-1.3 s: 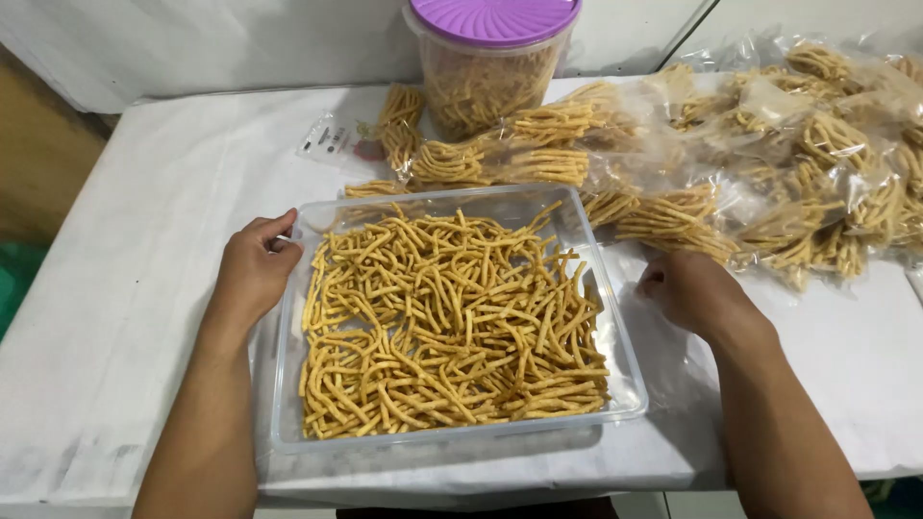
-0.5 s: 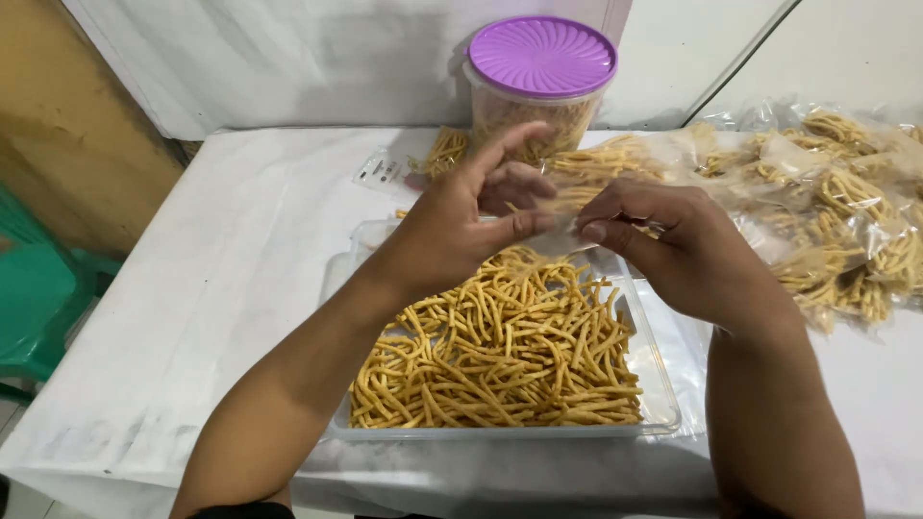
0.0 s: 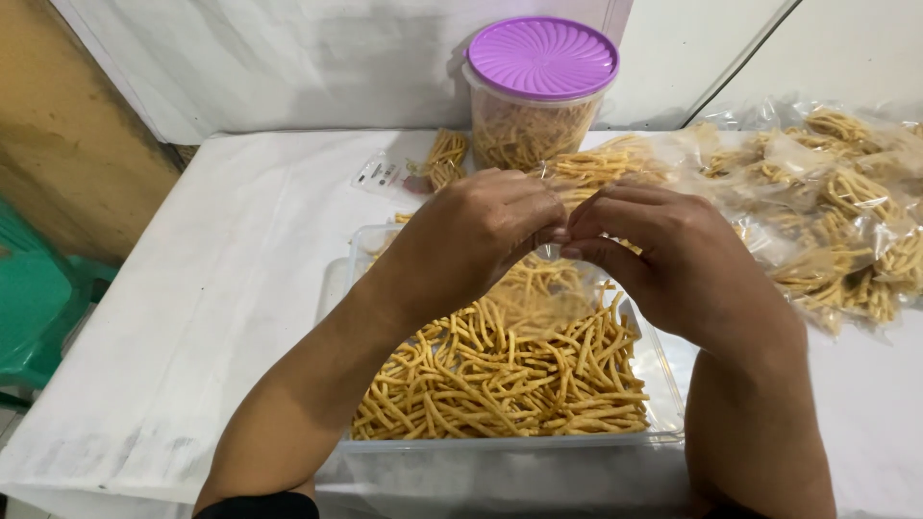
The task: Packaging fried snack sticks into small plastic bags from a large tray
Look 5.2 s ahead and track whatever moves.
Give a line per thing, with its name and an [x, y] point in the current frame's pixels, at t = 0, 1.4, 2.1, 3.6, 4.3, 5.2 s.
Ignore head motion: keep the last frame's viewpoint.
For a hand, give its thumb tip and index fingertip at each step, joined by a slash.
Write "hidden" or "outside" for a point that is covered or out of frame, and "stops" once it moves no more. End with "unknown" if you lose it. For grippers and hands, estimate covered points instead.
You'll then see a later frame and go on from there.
small clear plastic bag: [545, 288] [413, 193] [425, 203] stops
bunch of fried snack sticks: hidden hidden [553, 307] [580, 297] [580, 314] [590, 292]
left hand: [565, 233]/[554, 227] [397, 148]/[369, 160] [412, 157]/[384, 167] stops
right hand: [564, 252]/[564, 249] [546, 266]/[544, 278] [550, 317]/[531, 309] [572, 309]/[583, 316] [588, 333]/[585, 319] [576, 301]/[596, 317]

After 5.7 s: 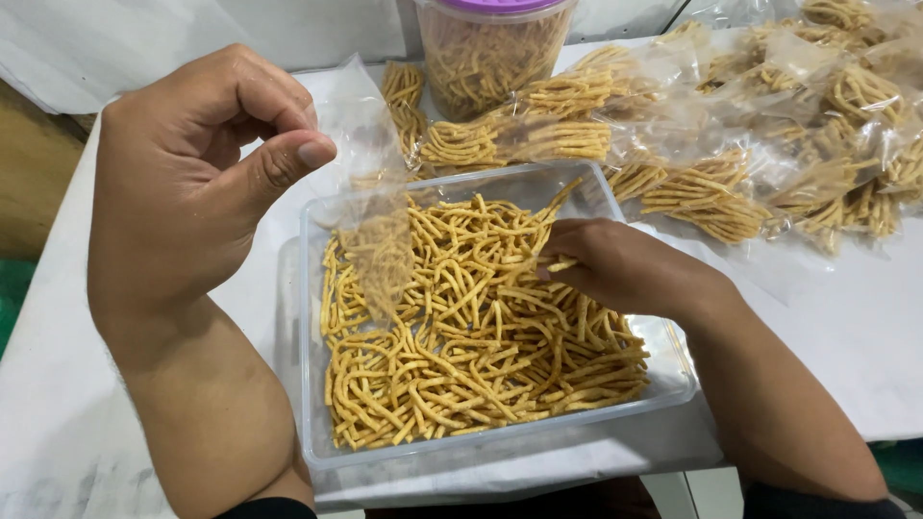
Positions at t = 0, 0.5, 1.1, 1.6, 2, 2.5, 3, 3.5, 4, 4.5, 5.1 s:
small clear plastic bag: [371, 195] [372, 198] [359, 200] [354, 194] [357, 189] [351, 185] [344, 183] [343, 185] stops
bunch of fried snack sticks: [555, 265] [536, 280] [578, 263] [570, 279] [576, 250] [582, 253] [563, 274] [567, 273] [577, 265] [584, 278] [568, 269]
left hand: [337, 135]/[302, 149] [344, 136]/[309, 149] [316, 139]/[283, 155] [314, 138]/[286, 154] [309, 132]/[287, 151] [298, 133]/[282, 151] [293, 133]/[275, 147] [289, 130]/[271, 150] [288, 130]/[268, 153] [283, 131]/[265, 145] [279, 131]/[262, 148]
right hand: [549, 273]/[539, 274] [538, 299]/[537, 290] [571, 282]/[599, 279] [584, 305]/[569, 283] [561, 257]/[580, 261] [565, 265]/[607, 266] [569, 294]/[562, 281] [594, 284]/[576, 267] [591, 284]/[608, 273] [574, 297]/[606, 307] [548, 288]/[603, 282]

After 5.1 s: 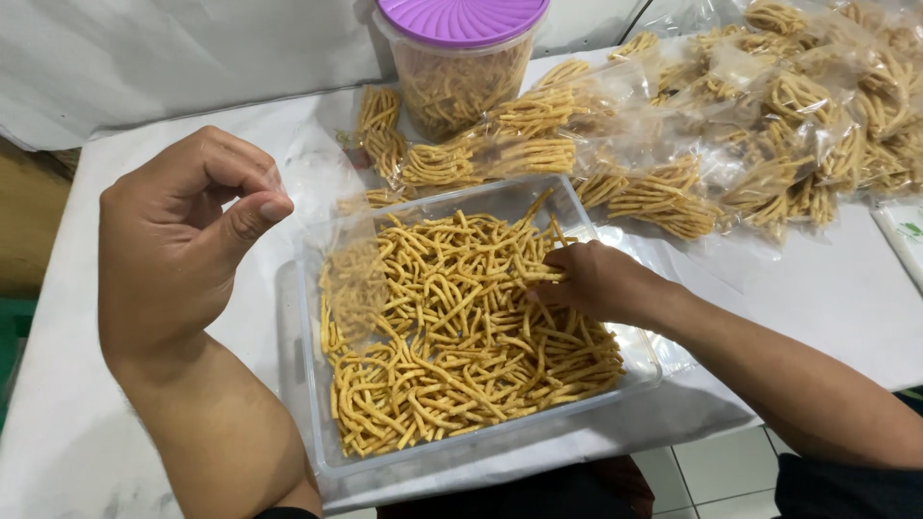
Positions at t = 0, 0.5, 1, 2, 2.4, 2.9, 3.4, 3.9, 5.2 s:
small clear plastic bag: [340, 238] [355, 247] [416, 281] [389, 292] [401, 291] [403, 296] [405, 289] [377, 310] [379, 308]
bunch of fried snack sticks: [545, 275] [561, 220] [542, 144] [458, 116] [439, 127] [441, 168] [436, 170] [420, 193] [378, 317]
left hand: [287, 195]/[272, 207] [326, 210]/[304, 221] [423, 257]/[416, 245] [415, 255]/[415, 247] [420, 257]/[415, 246] [392, 254]/[385, 256] [402, 259]/[399, 249] [366, 248]/[367, 251] [366, 253]/[366, 162]
right hand: [529, 294]/[578, 286] [530, 214]/[525, 249] [522, 120]/[516, 143] [405, 116]/[421, 131] [387, 139]/[413, 147] [401, 169]/[381, 177] [396, 170]/[392, 174] [386, 210]/[326, 175] [394, 265]/[411, 258]

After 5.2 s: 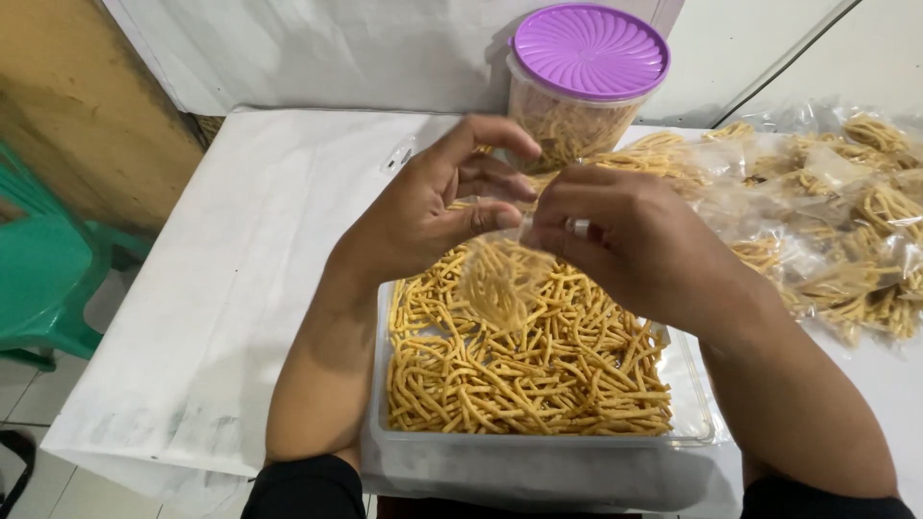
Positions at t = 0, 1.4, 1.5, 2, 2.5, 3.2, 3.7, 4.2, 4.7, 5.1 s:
small clear plastic bag: [503, 274] [576, 302] [567, 296] [507, 261] [504, 256] [524, 264] [514, 275] [511, 272] [492, 254] [500, 256]
bunch of fried snack sticks: [500, 281] [573, 316] [562, 312] [507, 281] [504, 279] [519, 274] [507, 284] [505, 283] [488, 269] [493, 270]
single fried snack stick: hidden hidden hidden hidden hidden [641, 205] [568, 226] hidden hidden hidden
left hand: [519, 221]/[530, 155] [575, 278]/[560, 266] [559, 269]/[547, 260] [530, 244]/[524, 238] [517, 223]/[513, 211] [534, 251]/[543, 236] [541, 266]/[541, 260] [530, 242]/[530, 242] [498, 229]/[499, 224] [512, 239]/[515, 233]
right hand: [523, 243]/[534, 243] [597, 267]/[586, 271] [596, 262]/[612, 260] [624, 263]/[590, 260] [607, 282]/[602, 277] [665, 213]/[645, 199] [589, 222]/[557, 225] [543, 199]/[532, 140] [553, 297]/[535, 267] [546, 296]/[542, 299]

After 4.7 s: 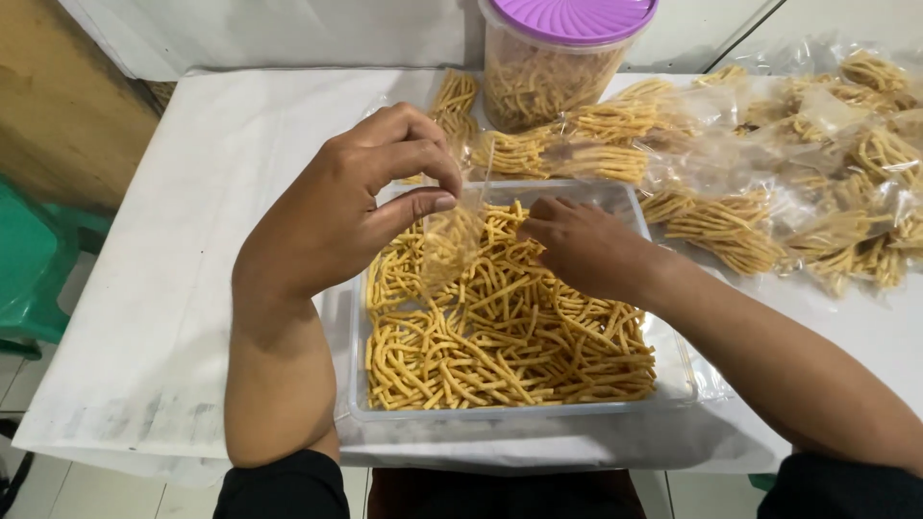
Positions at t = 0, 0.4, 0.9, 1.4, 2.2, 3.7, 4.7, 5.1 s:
small clear plastic bag: [454, 231] [464, 233] [476, 246] [476, 248] [464, 220] [472, 237] [471, 255] [467, 246]
bunch of fried snack sticks: [450, 248] [457, 248] [469, 259] [469, 261] [459, 238] [466, 251] [465, 264] [461, 258]
single fried snack stick: hidden hidden [522, 163] [508, 191] hidden hidden hidden hidden
left hand: [460, 201]/[459, 196] [477, 213]/[479, 206] [492, 234]/[494, 228] [494, 236]/[499, 227] [473, 206]/[477, 202] [480, 210]/[481, 205] [487, 228]/[498, 221] [482, 220]/[483, 218]
right hand: [533, 267]/[514, 235] [524, 268]/[521, 271] [573, 151]/[539, 148] [504, 168]/[478, 162] [572, 243]/[562, 233] [531, 216]/[533, 216] [477, 195]/[488, 184] [531, 133]/[518, 134]

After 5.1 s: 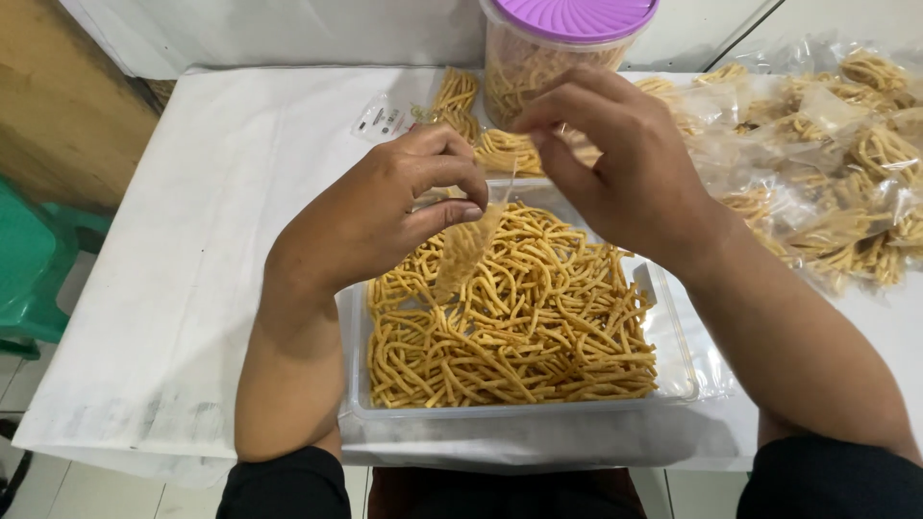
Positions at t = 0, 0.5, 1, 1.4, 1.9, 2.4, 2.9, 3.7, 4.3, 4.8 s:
small clear plastic bag: [469, 242] [469, 238] [464, 238] [473, 241] [463, 242] [499, 178] [587, 144] [602, 161] [569, 217] [468, 191]
bunch of fried snack sticks: [463, 254] [464, 249] [459, 249] [467, 251] [458, 253] [491, 202] [565, 164] [574, 167] [552, 234] [458, 221]
single fried snack stick: hidden hidden [556, 146] [503, 210] hidden hidden hidden hidden hidden hidden
left hand: [484, 216]/[485, 213] [489, 217]/[488, 213] [487, 217]/[488, 215] [492, 220]/[492, 217] [468, 208]/[467, 205] [456, 180]/[469, 87] [546, 254]/[562, 217] [537, 221]/[556, 207] [550, 260]/[561, 233] [461, 245]/[466, 199]
right hand: [533, 129]/[520, 130] [527, 210]/[527, 215] [579, 132]/[595, 134] [495, 186]/[509, 183] [499, 247]/[487, 190] [500, 155]/[525, 161] [674, 70]/[661, 93] [726, 150]/[711, 142] [652, 166]/[681, 178] [615, 244]/[623, 231]

